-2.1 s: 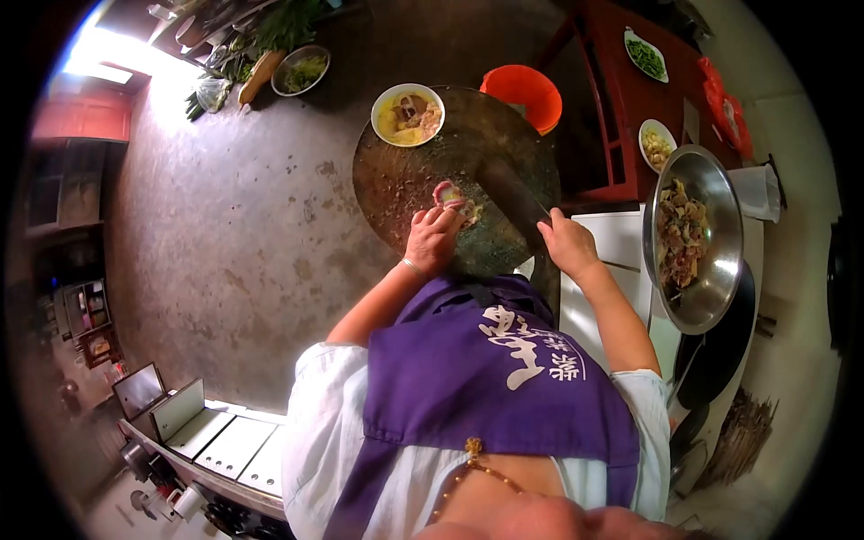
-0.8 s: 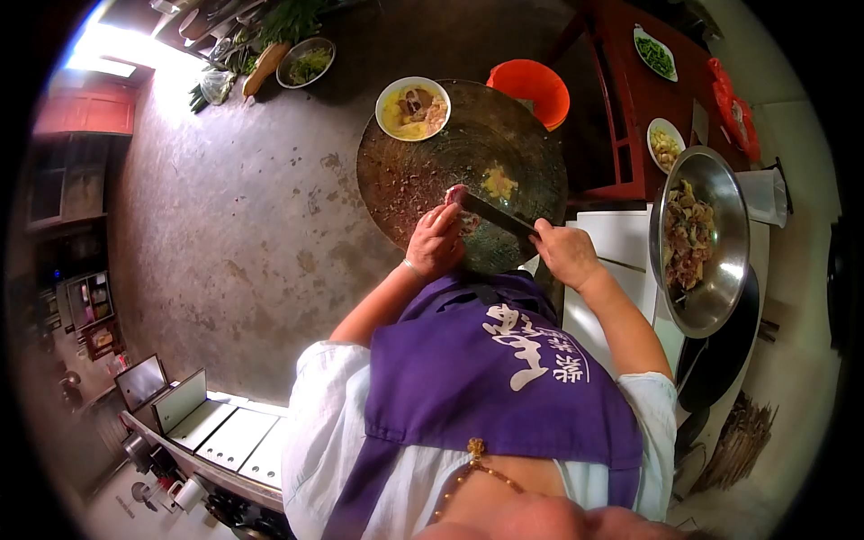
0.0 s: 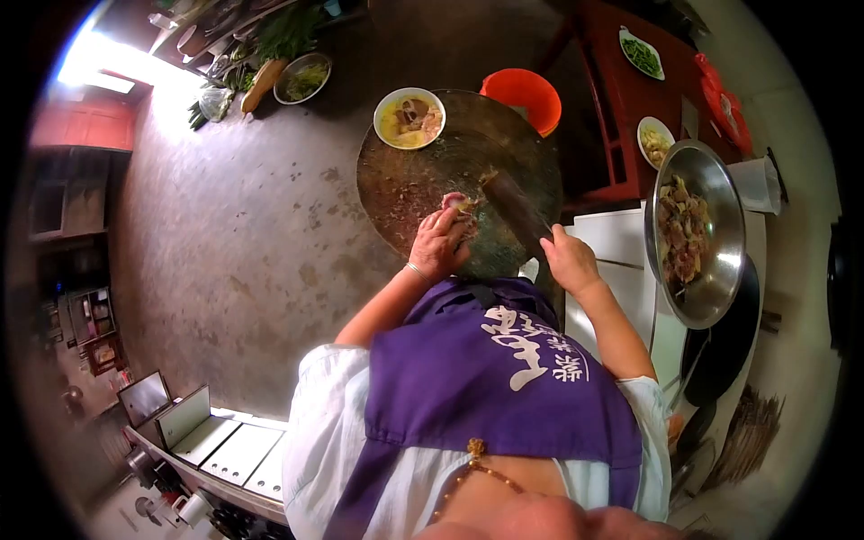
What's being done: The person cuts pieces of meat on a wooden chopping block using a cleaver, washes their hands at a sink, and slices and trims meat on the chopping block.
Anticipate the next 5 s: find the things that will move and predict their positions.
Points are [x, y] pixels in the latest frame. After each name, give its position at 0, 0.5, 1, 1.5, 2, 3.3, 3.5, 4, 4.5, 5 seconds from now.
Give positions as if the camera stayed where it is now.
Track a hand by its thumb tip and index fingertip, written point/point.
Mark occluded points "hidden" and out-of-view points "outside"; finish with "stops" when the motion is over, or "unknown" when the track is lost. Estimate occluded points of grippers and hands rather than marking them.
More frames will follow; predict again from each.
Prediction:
cleaver with wooden handle: [518, 212] [514, 212] [540, 196] [551, 205] [541, 192] [508, 190] [532, 155] [585, 59] [528, 153] [519, 188]
piece of raw pink meat: [456, 207] [457, 209] [451, 204] [433, 196] [433, 196] [433, 196] [433, 196] [443, 200] [453, 203] [465, 208]
yellow meat scraps: [487, 178] [487, 178] [487, 178] [487, 178] [496, 188] [483, 174] [503, 124] [568, 62] hidden hidden
left hand: [462, 244]/[470, 224] [464, 246]/[469, 225] [460, 236]/[460, 216] [495, 211]/[482, 182] [497, 203]/[483, 174] [491, 191]/[478, 177] [515, 141]/[504, 141] [574, 35]/[564, 31] [445, 179]/[438, 178] [457, 218]/[448, 219]
right hand: [542, 241]/[554, 240] [537, 239]/[549, 236] [557, 221]/[565, 225] [561, 222]/[561, 227] [555, 208]/[560, 217] [520, 207]/[522, 213] [546, 174]/[545, 183] [598, 75]/[604, 80] [555, 178]/[557, 171] [544, 212]/[547, 196]

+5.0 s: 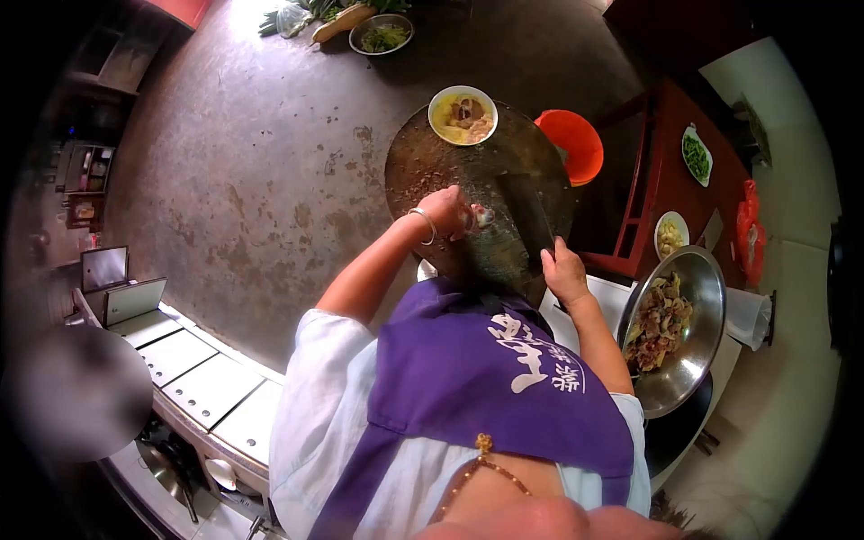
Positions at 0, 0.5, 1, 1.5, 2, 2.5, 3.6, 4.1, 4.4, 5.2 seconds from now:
cleaver with wooden handle: [531, 220] [531, 222] [502, 224] [504, 220] [507, 217] [489, 197] [482, 227] [477, 222] [480, 233] [489, 220]
piece of raw pink meat: [475, 216] [494, 181] [467, 203] [465, 198] [470, 198] [467, 194] [452, 222] [450, 227] [455, 228] [444, 221]
left hand: [464, 222]/[456, 219] [482, 200]/[492, 193] [459, 237]/[467, 226] [471, 228]/[471, 201] [469, 221]/[479, 208] [472, 220]/[484, 210] [446, 236]/[450, 230] [447, 241]/[451, 230] [453, 246]/[455, 233] [444, 222]/[445, 211]
right hand: [544, 251]/[553, 239] [541, 253]/[552, 244] [523, 257]/[527, 247] [524, 254]/[531, 248] [527, 253]/[533, 247] [511, 231]/[521, 227] [522, 247]/[518, 239] [511, 243]/[509, 233] [511, 269]/[515, 262] [515, 253]/[522, 248]

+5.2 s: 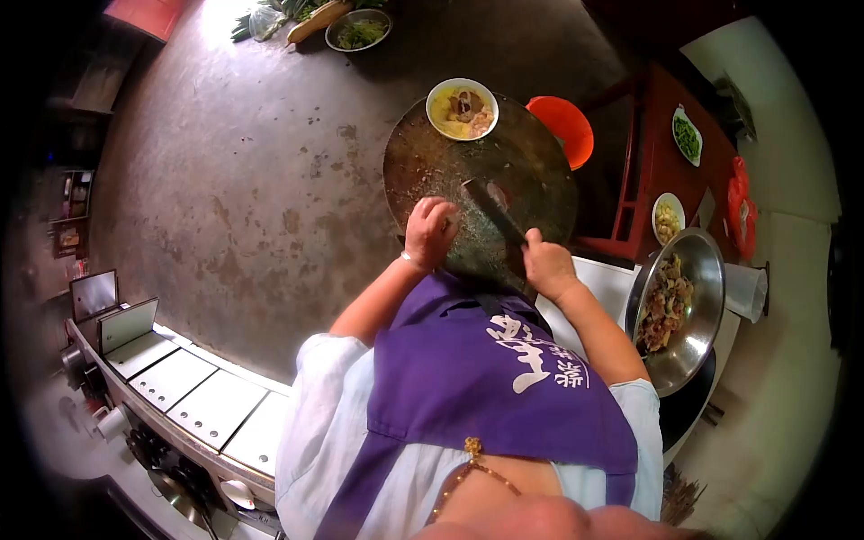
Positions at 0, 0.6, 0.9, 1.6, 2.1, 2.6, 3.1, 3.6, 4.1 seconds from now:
cleaver with wooden handle: [498, 216] [510, 227] [495, 214] [501, 221] [501, 220] [492, 203] [502, 225] [484, 231] [484, 231]
piece of raw pink meat: [451, 220] hidden hidden hidden [468, 220] [471, 218] [469, 218] [454, 220] [454, 222]
left hand: [452, 221]/[453, 211] [462, 233]/[471, 223] [458, 234]/[469, 224] [461, 235]/[475, 222] [458, 231]/[470, 222] [465, 233]/[472, 222] [451, 234]/[470, 222] [448, 233]/[455, 225] [449, 231]/[456, 222]
right hand: [526, 248]/[533, 243] [536, 254]/[539, 246] [519, 242]/[517, 233] [519, 237]/[527, 231] [524, 242]/[532, 240] [509, 231]/[519, 226] [525, 258]/[534, 250] [507, 257]/[513, 252] [505, 257]/[514, 252]

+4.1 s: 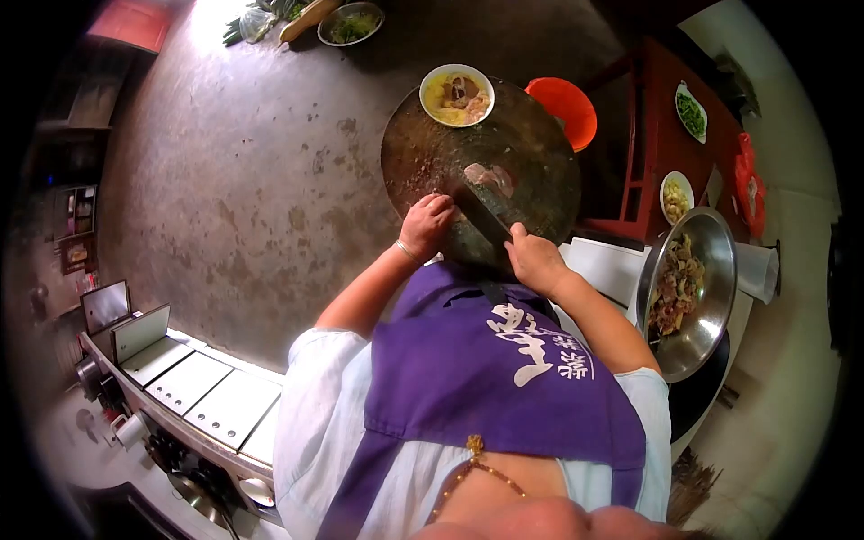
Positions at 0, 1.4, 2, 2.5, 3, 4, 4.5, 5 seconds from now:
cleaver with wooden handle: [486, 219] [532, 218] [524, 215] [504, 199] [491, 184] [475, 180] [520, 197] [520, 208]
piece of raw pink meat: [455, 211] [472, 183] [475, 195] [465, 195] [470, 192] [464, 198] [483, 192] [481, 202]
left hand: [451, 221]/[457, 210] [458, 193]/[470, 184] [460, 215]/[474, 202] [458, 206]/[469, 195] [459, 206]/[469, 195] [458, 208]/[466, 197] [470, 212]/[479, 200] [475, 218]/[484, 208]
right hand: [509, 244]/[518, 239] [549, 248]/[558, 243] [546, 252]/[555, 247] [534, 224]/[540, 214] [523, 213]/[528, 207] [500, 205]/[508, 199] [543, 230]/[551, 225] [543, 241]/[554, 237]

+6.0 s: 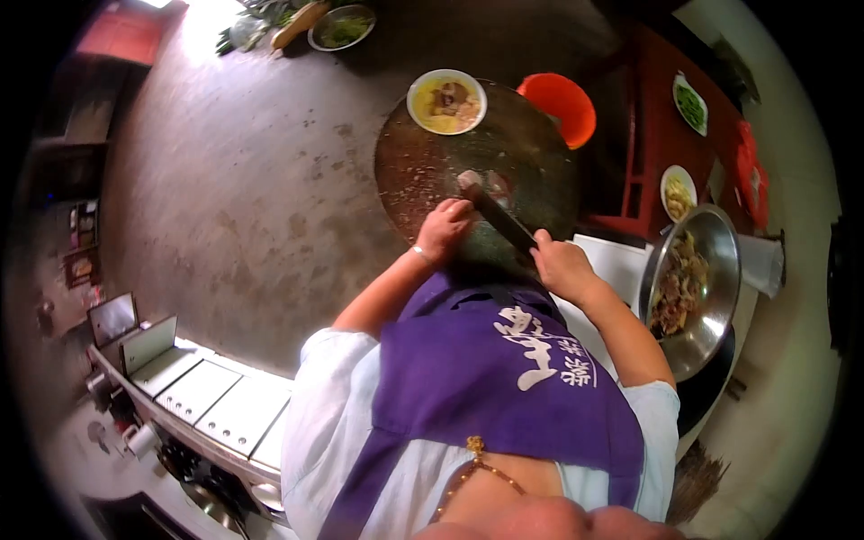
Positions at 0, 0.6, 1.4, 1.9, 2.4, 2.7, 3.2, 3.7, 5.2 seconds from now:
cleaver with wooden handle: [505, 223] [502, 211] [492, 210] [545, 230] [505, 233] [514, 223] [504, 230] [498, 216] [488, 217]
piece of raw pink meat: [473, 212] [477, 212] [470, 220] [472, 217] [451, 181] [467, 219] [469, 218] [471, 218] [465, 212]
left hand: [470, 226]/[475, 217] [470, 229]/[479, 218] [470, 231]/[476, 224] [497, 186]/[507, 178] [455, 177]/[446, 183] [471, 212]/[463, 222] [457, 231]/[468, 221] [458, 231]/[471, 221] [457, 228]/[472, 212]
right hand: [537, 252]/[545, 245] [529, 243]/[538, 238] [516, 240]/[525, 232] [572, 270]/[580, 265] [533, 264]/[541, 257] [539, 254]/[548, 249] [532, 263]/[540, 256] [520, 241]/[528, 236] [513, 250]/[521, 246]

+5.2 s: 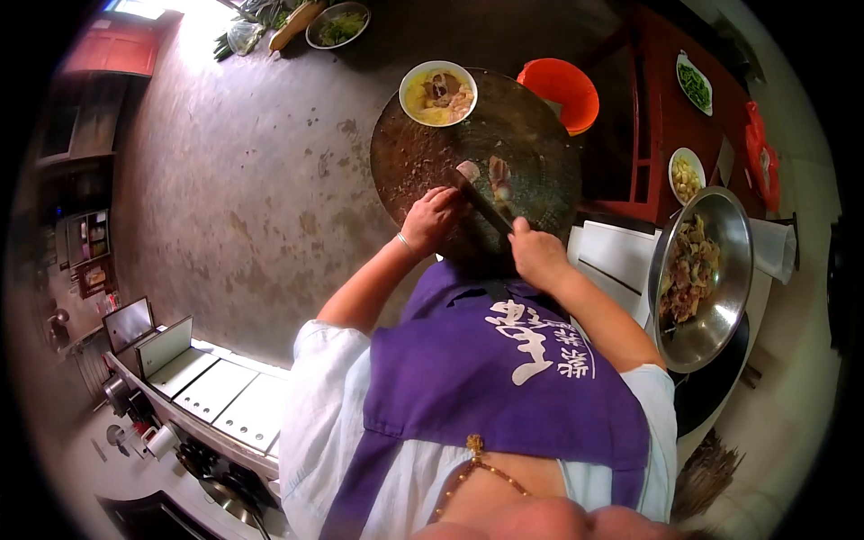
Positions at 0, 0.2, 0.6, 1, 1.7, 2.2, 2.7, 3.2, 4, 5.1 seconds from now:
cleaver with wooden handle: [486, 208] [476, 197] [486, 216] [503, 199] [530, 216] [553, 206] [720, 356] [639, 341] [554, 297] [572, 243]
piece of raw pink meat: [463, 204] [459, 200] [457, 205] [466, 193] [490, 194] [534, 180] [710, 297] hidden hidden hidden
left hand: [456, 220]/[470, 204] [456, 220]/[467, 207] [454, 216]/[462, 206] [463, 219]/[471, 205] [496, 203]/[483, 163] [546, 186]/[532, 149] [708, 298]/[715, 285] [610, 205]/[608, 202] [542, 264]/[539, 262] [546, 195]/[541, 195]
right hand: [513, 240]/[521, 236] [504, 225]/[511, 221] [510, 245]/[519, 240] [527, 230]/[536, 227] [531, 242]/[530, 247] [540, 254]/[543, 265] [695, 372]/[694, 367] [638, 363]/[642, 364] [551, 312]/[551, 313] [566, 257]/[567, 255]

